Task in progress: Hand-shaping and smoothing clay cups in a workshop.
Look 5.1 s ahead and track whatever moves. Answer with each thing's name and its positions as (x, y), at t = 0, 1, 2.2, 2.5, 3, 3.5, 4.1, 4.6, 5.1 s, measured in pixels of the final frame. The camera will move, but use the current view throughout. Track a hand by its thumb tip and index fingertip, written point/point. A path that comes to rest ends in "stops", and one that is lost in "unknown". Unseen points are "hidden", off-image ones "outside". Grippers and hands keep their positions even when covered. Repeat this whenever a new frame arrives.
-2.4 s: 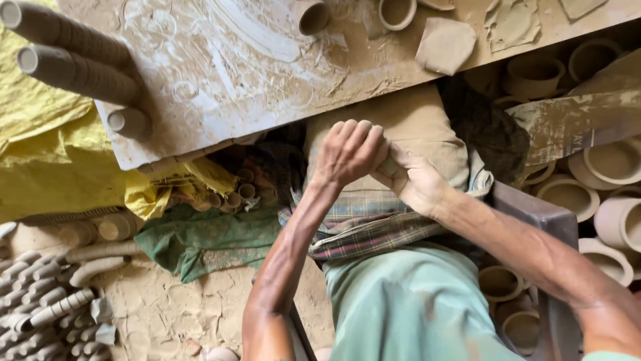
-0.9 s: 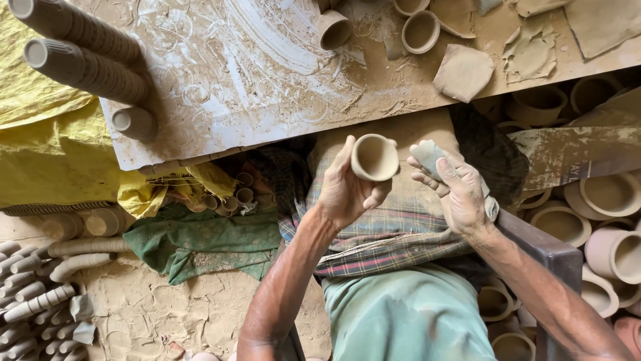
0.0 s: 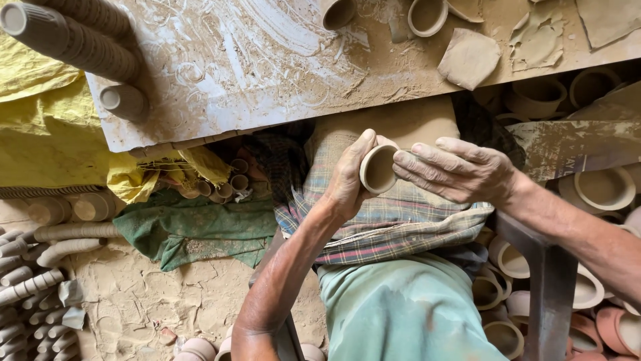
small clay cup: (378, 168) (376, 159) (365, 157) (371, 165) (373, 167) (367, 158) (361, 152) (367, 150) (364, 157)
left hand: (367, 129)/(392, 152) (365, 120)/(385, 144) (354, 120)/(383, 142) (358, 126)/(383, 148) (366, 132)/(387, 154) (355, 126)/(374, 142) (346, 119)/(370, 137) (352, 121)/(374, 134) (355, 123)/(375, 141)
right hand: (415, 170)/(392, 163) (417, 164)/(404, 156) (401, 167)/(388, 158) (381, 170)/(365, 162) (379, 181)/(364, 171) (365, 186)/(353, 172) (367, 174)/(353, 164) (371, 184)/(354, 177) (371, 174)/(359, 166)

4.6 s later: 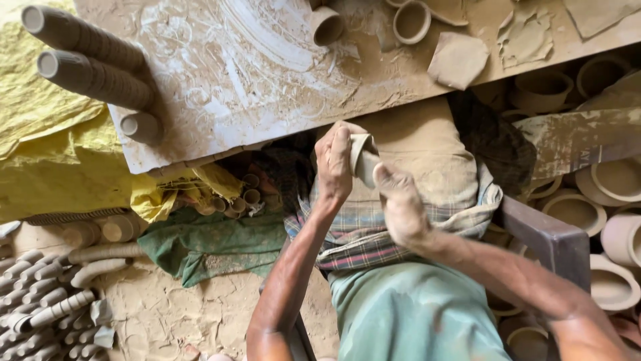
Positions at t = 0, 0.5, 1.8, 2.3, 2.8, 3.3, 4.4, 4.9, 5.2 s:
small clay cup: (359, 155) (357, 163) (346, 131) (335, 168) (353, 177) (357, 164) (355, 171) stops
small gray-green smoothing scrap: hidden hidden (375, 146) (397, 148) hidden hidden hidden hidden hidden
left hand: (342, 129)/(364, 140) (346, 131)/(367, 147) (354, 123)/(338, 117) (315, 137)/(342, 147) (335, 142)/(361, 158) (340, 142)/(361, 149) (343, 137)/(364, 152) (342, 136)/(368, 147) (348, 143)/(372, 151)
right hand: (365, 188)/(349, 182) (366, 179)/(353, 172) (387, 141)/(373, 141) (411, 159)/(394, 144) (389, 191)/(371, 181) (365, 197)/(349, 182) (389, 192)/(376, 178) (410, 179)/(398, 160) (377, 186)/(360, 178)

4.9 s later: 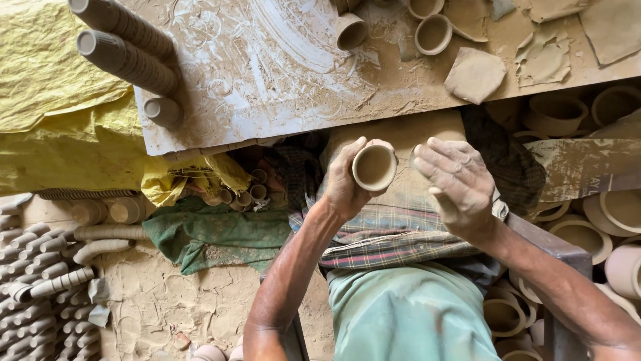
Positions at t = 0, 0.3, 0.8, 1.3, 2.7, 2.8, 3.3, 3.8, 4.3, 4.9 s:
small clay cup: (374, 167) (374, 171) (378, 172) (392, 162) (377, 181) (379, 179) (327, 159) (297, 153) (272, 162) (371, 181)
left hand: (359, 136)/(383, 149) (364, 144)/(388, 153) (361, 148)/(383, 154) (379, 147)/(385, 147) (375, 165)/(379, 160) (370, 157)/(377, 155) (320, 124)/(332, 134) (280, 126)/(292, 128) (251, 137)/(294, 138) (347, 142)/(377, 166)
right hand: (424, 184)/(414, 163) (390, 188)/(373, 179) (386, 184)/(372, 179) (392, 180)/(375, 178) (392, 181)/(370, 186) (382, 193)/(371, 193) (447, 179)/(433, 162) (457, 187)/(450, 162) (454, 176)/(448, 157) (404, 175)/(381, 170)

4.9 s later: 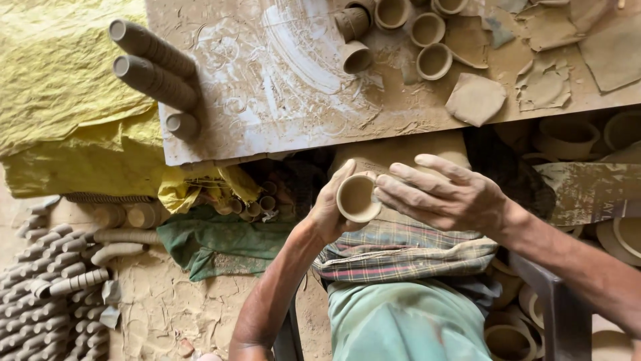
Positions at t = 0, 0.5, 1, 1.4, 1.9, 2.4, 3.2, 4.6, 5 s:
small clay cup: (359, 198) (254, 160) (168, 128) (163, 124) stops
small clay cup: (356, 58) (356, 58) (356, 58) (356, 58) (340, 78) (343, 142) (342, 140) (295, 129) (293, 110)
small gray-green smoothing scrap: hidden hidden (452, 179) (442, 178) (439, 177) (437, 176) (378, 140) (394, 142) (377, 111)
left hand: (345, 159)/(373, 184) (266, 134)/(271, 138) (182, 121)/(167, 121) (237, 102)/(233, 90) (341, 88)/(340, 89) (335, 124)/(356, 141) (353, 138)/(354, 152) (327, 123)/(328, 96) (302, 125)/(300, 102)
right hand: (397, 194)/(374, 188) (431, 205)/(414, 186) (460, 189)/(452, 170) (452, 192)/(442, 173) (447, 191)/(437, 172) (445, 189)/(436, 171) (387, 156)/(380, 134) (401, 139)/(395, 125) (381, 112)/(383, 90)

